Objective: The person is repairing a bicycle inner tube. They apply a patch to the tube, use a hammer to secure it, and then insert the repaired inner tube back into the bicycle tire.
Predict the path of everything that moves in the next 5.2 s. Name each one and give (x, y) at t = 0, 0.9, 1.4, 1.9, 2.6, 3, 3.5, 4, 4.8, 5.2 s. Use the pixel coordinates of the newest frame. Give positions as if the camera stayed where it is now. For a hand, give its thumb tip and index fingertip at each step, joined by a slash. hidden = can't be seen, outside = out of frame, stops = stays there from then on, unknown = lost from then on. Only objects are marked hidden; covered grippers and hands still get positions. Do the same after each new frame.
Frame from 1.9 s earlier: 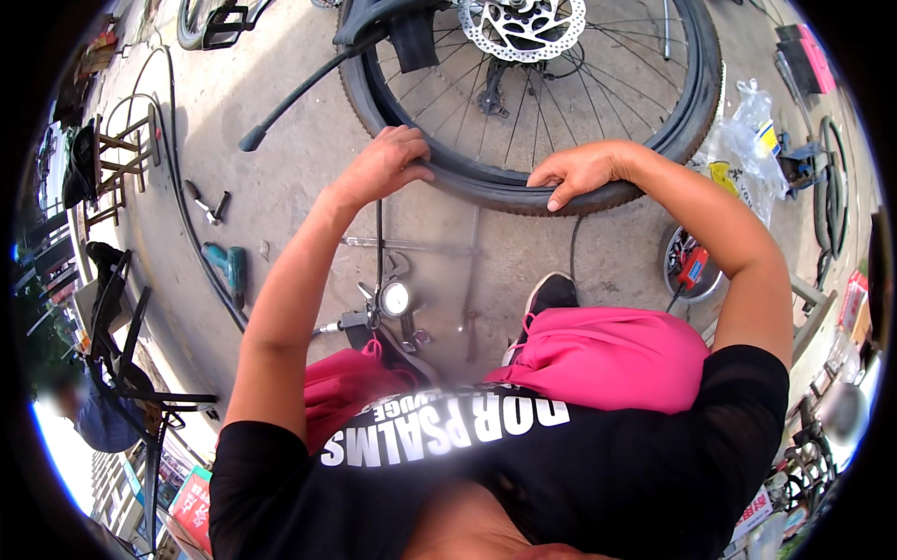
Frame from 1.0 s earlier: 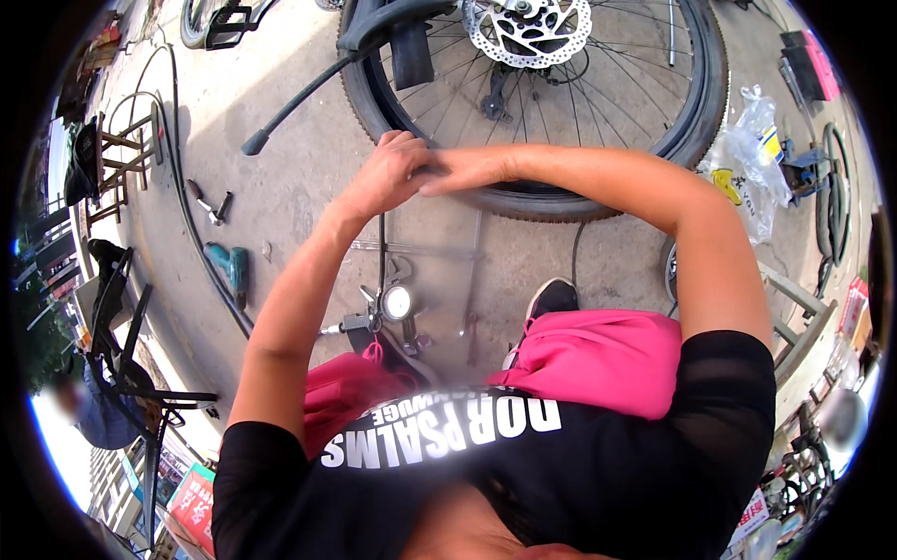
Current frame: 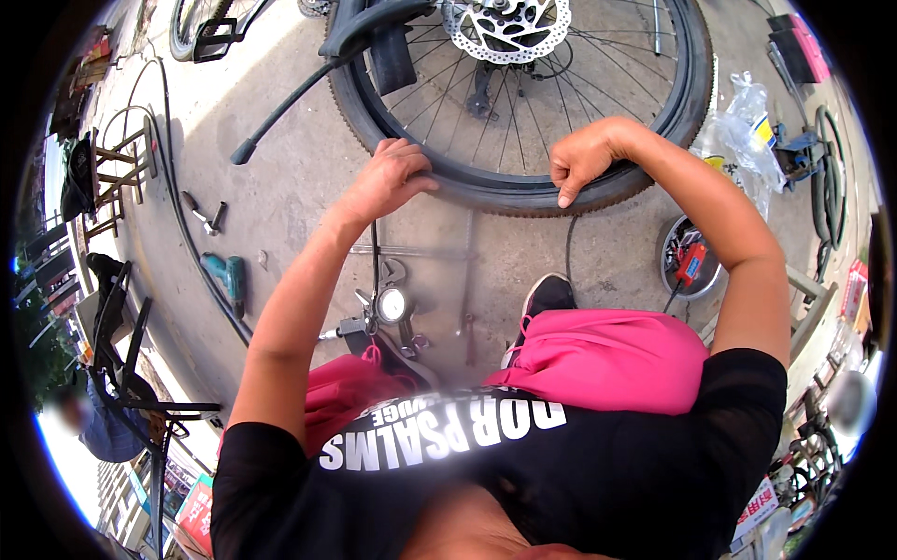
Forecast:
bicycle rear wheel with black knobby tire: (517, 66) (518, 67) (518, 66) (518, 66) (515, 58) stops
left hand: (432, 186)/(422, 170) (422, 182)/(416, 169) (430, 189)/(415, 171) (431, 188)/(417, 170) (443, 194)/(441, 166) (430, 193)/(421, 175) (430, 193)/(423, 175) (434, 193)/(425, 176) (441, 193)/(441, 176) (438, 195)/(430, 179)
right hand: (557, 206)/(561, 195) (412, 188)/(414, 184) (519, 217)/(495, 206) (584, 204)/(577, 203) (553, 212)/(552, 200) (429, 212)/(418, 188) (519, 224)/(491, 208) (568, 210)/(560, 199) (457, 204)/(438, 185) (466, 211)/(453, 195)

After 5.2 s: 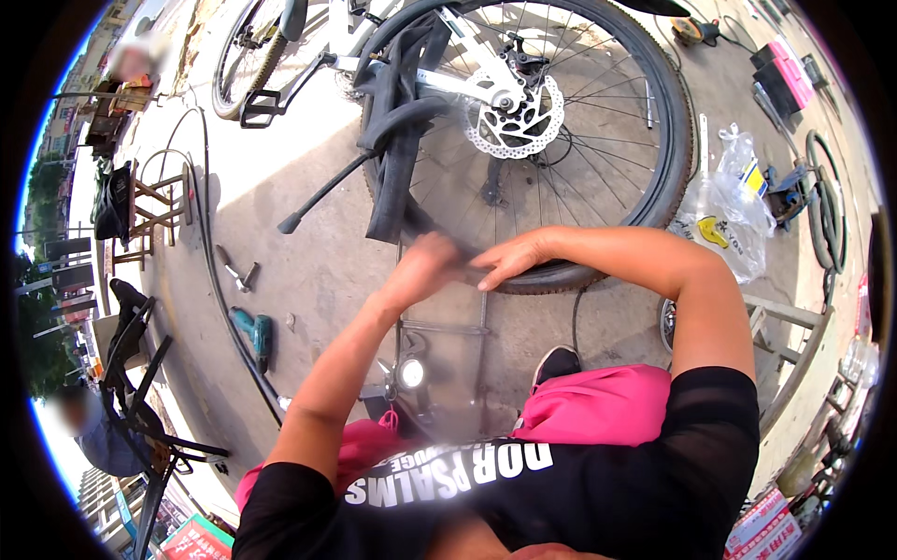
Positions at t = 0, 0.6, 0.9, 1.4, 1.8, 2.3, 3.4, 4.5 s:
left hand: (458, 275)/(452, 260) (460, 274)/(453, 258) (460, 273)/(458, 257) (490, 286)/(481, 266) (470, 272)/(461, 253) (467, 277)/(462, 264) (474, 277)/(470, 261) (469, 278)/(461, 264)
right hand: (482, 290)/(472, 275) (563, 290)/(547, 288) (582, 284)/(583, 281) (516, 295)/(520, 273) (520, 281)/(520, 263) (477, 288)/(468, 274) (538, 292)/(548, 266) (479, 290)/(469, 276)

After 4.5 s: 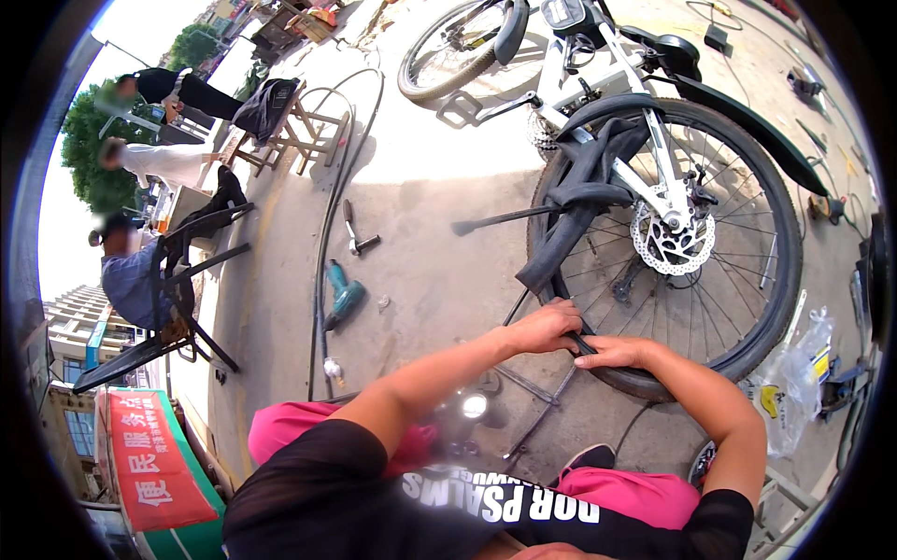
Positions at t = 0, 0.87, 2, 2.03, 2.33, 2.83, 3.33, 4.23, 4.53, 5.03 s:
left hand: (572, 351)/(572, 336) (581, 355)/(580, 339) (574, 353)/(573, 337) (573, 353)/(573, 336) (569, 352)/(571, 337) (573, 355)/(575, 340) (572, 353)/(574, 342) (574, 356)/(579, 343) (594, 373)/(597, 355) (575, 354)/(583, 346)
right hand: (576, 365)/(568, 350) (634, 389)/(647, 377) (592, 379)/(579, 359) (596, 382)/(581, 362) (625, 393)/(609, 376) (578, 384)/(570, 361) (628, 403)/(611, 382) (644, 399)/(646, 390) (609, 379)/(611, 372) (578, 365)/(561, 349)

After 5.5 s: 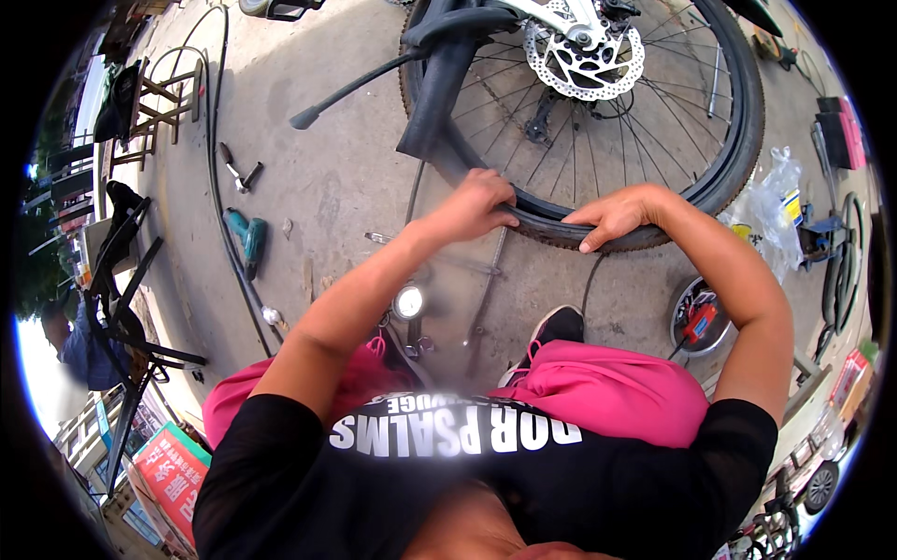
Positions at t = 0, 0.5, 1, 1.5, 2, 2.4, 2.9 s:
left hand: (513, 225)/(508, 208) (513, 222)/(509, 206) (491, 190)/(486, 171) (502, 219)/(493, 199) (501, 213)/(490, 198) (503, 214)/(492, 197) (503, 208)/(499, 188)
right hand: (582, 254)/(561, 242) (623, 251)/(626, 241) (593, 247)/(603, 233) (515, 244)/(500, 222) (601, 256)/(591, 248) (616, 250)/(620, 227) (591, 246)/(604, 231)

